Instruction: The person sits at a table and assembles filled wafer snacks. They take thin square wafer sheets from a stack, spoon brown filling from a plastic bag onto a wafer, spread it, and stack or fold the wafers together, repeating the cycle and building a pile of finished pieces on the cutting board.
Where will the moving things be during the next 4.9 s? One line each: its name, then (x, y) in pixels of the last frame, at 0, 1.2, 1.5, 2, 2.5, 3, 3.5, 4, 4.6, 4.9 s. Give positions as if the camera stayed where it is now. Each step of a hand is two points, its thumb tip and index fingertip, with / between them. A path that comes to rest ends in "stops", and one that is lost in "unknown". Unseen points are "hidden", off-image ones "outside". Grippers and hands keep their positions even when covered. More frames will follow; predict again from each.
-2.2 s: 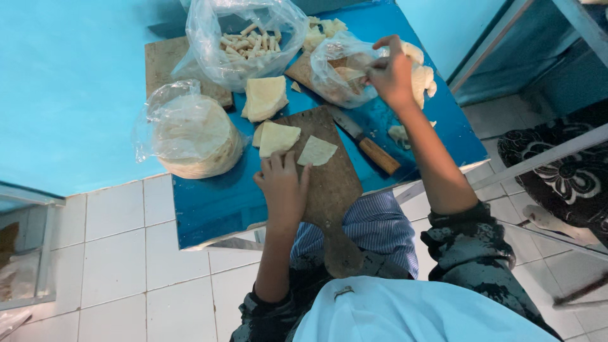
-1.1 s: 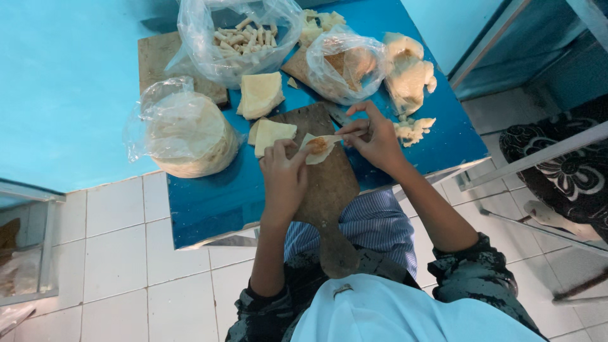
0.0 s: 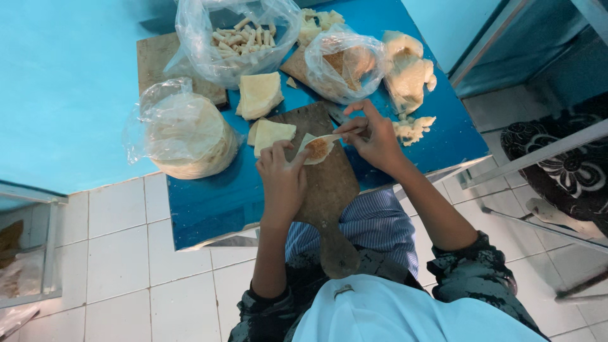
small plastic spoon: (331, 138) (365, 87) (361, 71) hidden hidden hidden hidden hidden hidden hidden
left hand: (300, 169)/(309, 150) (300, 166)/(289, 153) (303, 165)/(295, 158) (302, 160)/(292, 157) (298, 162)/(294, 155) (305, 165)/(297, 155) (313, 169)/(313, 163) (312, 169)/(312, 161) (319, 174)/(317, 167) (317, 172)/(317, 166)
right hand: (348, 132)/(349, 112) (383, 92)/(394, 65) (369, 73)/(378, 41) (331, 148)/(330, 125) (326, 147)/(332, 118) (329, 154)/(339, 126) (327, 160)/(337, 134) (325, 169)/(325, 142) (330, 169)/(315, 141) (332, 173)/(319, 142)

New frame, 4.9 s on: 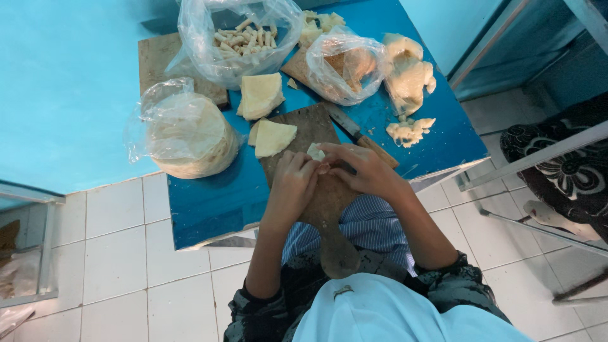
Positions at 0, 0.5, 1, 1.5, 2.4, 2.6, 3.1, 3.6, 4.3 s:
thin wafer sheet for a filled roll: (316, 154) (315, 154) (315, 153) (316, 153) (314, 151) (314, 150) (313, 149) (310, 149) (307, 145)
left hand: (317, 173)/(317, 167) (316, 177)/(318, 167) (314, 180)/(317, 166) (319, 175)/(317, 169) (312, 161)/(314, 156) (312, 161)/(314, 157) (310, 162)/(311, 162) (307, 159)/(308, 153) (301, 149)/(297, 132)
right hand: (332, 174)/(319, 143) (327, 170)/(317, 144) (331, 174)/(320, 142) (326, 168)/(318, 143) (329, 160)/(313, 141) (326, 165)/(318, 148) (324, 158)/(311, 134) (319, 158)/(309, 144) (324, 159)/(309, 131)

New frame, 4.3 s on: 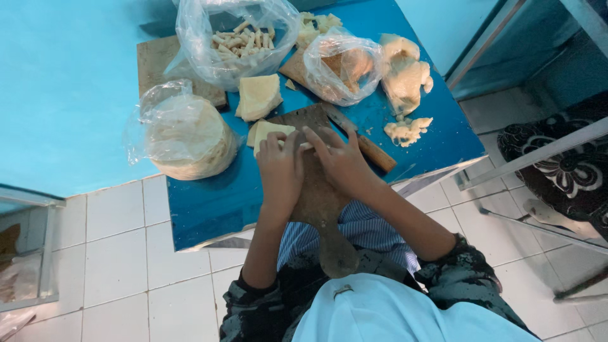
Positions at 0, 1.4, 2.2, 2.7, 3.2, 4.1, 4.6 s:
thin stack of pale yellow wafer sheets: (272, 136) (264, 141) (285, 146) (299, 172) (272, 172) (297, 197) (297, 198)
thin translucent wafer sheet: hidden hidden hidden hidden (338, 140) (315, 140) (311, 141)
left hand: (300, 149)/(296, 133) (255, 156)/(250, 147) (279, 154)/(276, 145) (286, 167)/(288, 167) (252, 172)/(257, 174) (280, 179)/(277, 172) (282, 149)/(281, 139)
right hand: (323, 159)/(307, 132) (277, 151)/(250, 128) (295, 140)/(298, 106) (302, 168)/(307, 136) (356, 128)/(363, 114) (329, 143)/(329, 122) (321, 127)/(305, 110)

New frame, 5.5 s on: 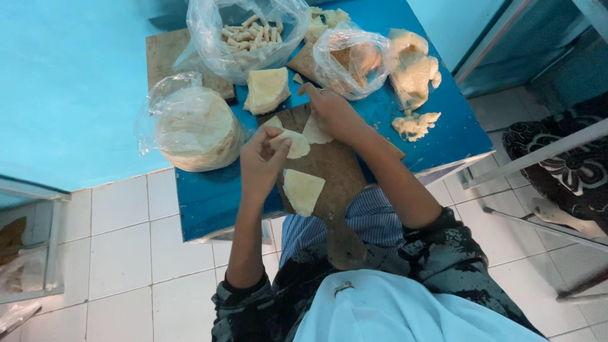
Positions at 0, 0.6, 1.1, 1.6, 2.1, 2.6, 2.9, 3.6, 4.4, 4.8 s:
thin translucent wafer sheet: (294, 143) (320, 136) stops
thin translucent wafer sheet: (272, 124) (272, 124) (275, 132) (290, 137) (322, 174) (344, 174) (324, 140) hidden hidden (328, 150)
thin translucent wafer sheet: hidden hidden hidden hidden hidden (292, 176) (301, 172) (321, 164) (331, 146) (333, 160)
left hand: (289, 142)/(285, 136) (311, 137)/(309, 128) (281, 143)/(274, 128) (277, 135)/(276, 134) (320, 170)/(318, 167) (278, 163)/(301, 162) (318, 141)/(313, 136) (299, 144)/(307, 119) (320, 153)/(318, 143) (321, 171)/(321, 168)
right hand: (316, 112)/(303, 93) (328, 127)/(331, 99) (339, 139)/(348, 112) (332, 156)/(336, 136) (328, 175)/(336, 146) (359, 172)/(360, 144) (339, 141)/(341, 122) (328, 161)/(335, 139) (340, 149)/(343, 124) (349, 166)/(347, 153)

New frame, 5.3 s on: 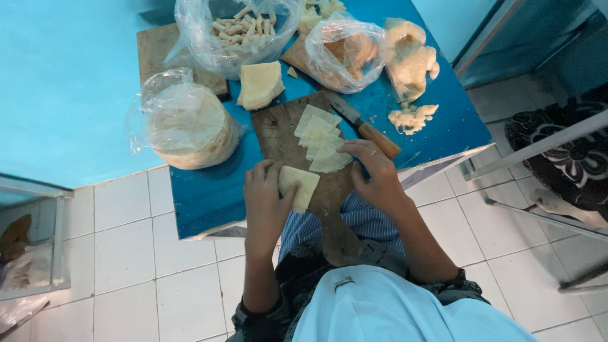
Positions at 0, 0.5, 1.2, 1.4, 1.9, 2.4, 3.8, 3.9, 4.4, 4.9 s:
thin stack of pale yellow wafer sheets: (298, 187) (299, 185) (309, 185) (284, 171) (281, 167) stops
thin translucent wafer sheet: hidden hidden hidden (344, 165) (325, 177) (338, 171) (330, 178) (331, 173) stops
thin translucent wafer sheet: hidden hidden hidden hidden hidden hidden hidden hidden (279, 184) (341, 194)
left hand: (297, 184)/(282, 164) (296, 180)/(292, 179) (294, 181)/(290, 178) (272, 155)/(272, 156) (307, 178)/(319, 166) (324, 172)/(324, 156) (279, 169)/(276, 168) (265, 159)/(264, 157) (289, 165)/(287, 164) (329, 202)/(327, 180)
right hand: (356, 163)/(344, 150) (304, 200)/(310, 171) (334, 174)/(339, 152) (363, 150)/(370, 134) (336, 187)/(333, 165) (345, 172)/(351, 141) (340, 178)/(342, 164) (337, 177)/(339, 165) (336, 180)/(332, 155) (346, 195)/(345, 154)

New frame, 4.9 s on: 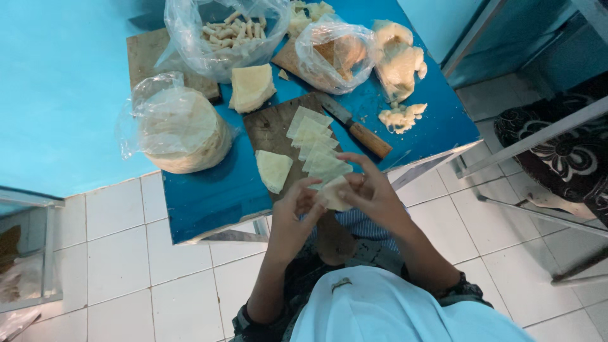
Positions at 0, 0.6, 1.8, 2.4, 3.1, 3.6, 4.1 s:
left hand: (324, 203)/(321, 181) (314, 194)/(307, 188) (317, 188)/(311, 175) (319, 195)/(315, 187) stops
right hand: (340, 195)/(338, 155) (337, 174)/(335, 151) (404, 141)/(393, 131) (343, 178)/(322, 171) (342, 170)/(322, 157) (345, 162)/(322, 147) (347, 151)/(325, 143)

